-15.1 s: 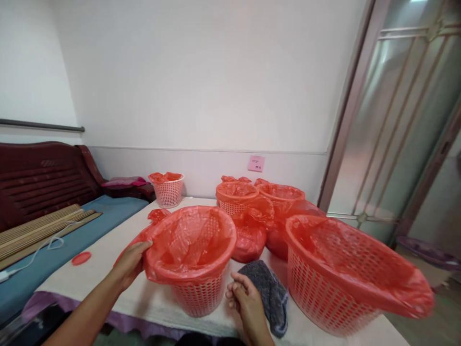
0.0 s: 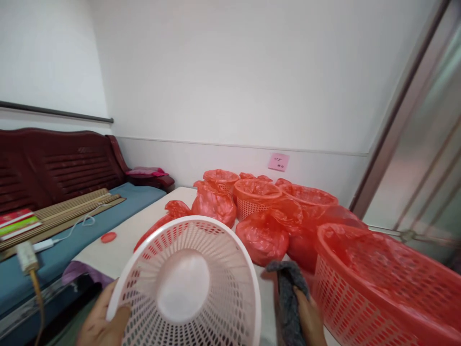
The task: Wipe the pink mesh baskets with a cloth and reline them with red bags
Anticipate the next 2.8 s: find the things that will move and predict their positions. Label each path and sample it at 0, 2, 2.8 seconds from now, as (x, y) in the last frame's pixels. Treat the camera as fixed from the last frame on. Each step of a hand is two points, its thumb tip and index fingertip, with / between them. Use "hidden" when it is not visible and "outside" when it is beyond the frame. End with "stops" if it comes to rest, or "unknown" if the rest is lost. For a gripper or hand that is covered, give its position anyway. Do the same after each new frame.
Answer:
pale pink mesh basket: (187, 286) (198, 303) (198, 272)
dark grey cloth: (290, 300) (245, 278) hidden
left hand: (138, 292)/(135, 270) (151, 320)/(148, 296) (151, 301)/(140, 291)
right hand: (296, 281)/(290, 286) (268, 288)/(265, 262) unknown

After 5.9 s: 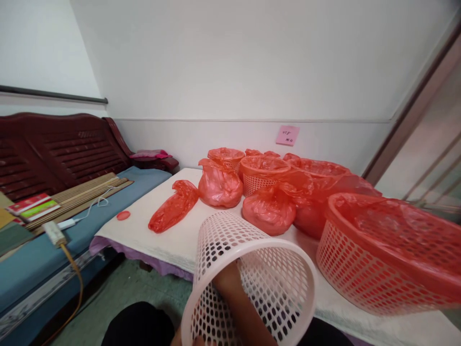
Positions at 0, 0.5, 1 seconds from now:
pale pink mesh basket: hidden (257, 283) (271, 294)
dark grey cloth: hidden (227, 262) (236, 268)

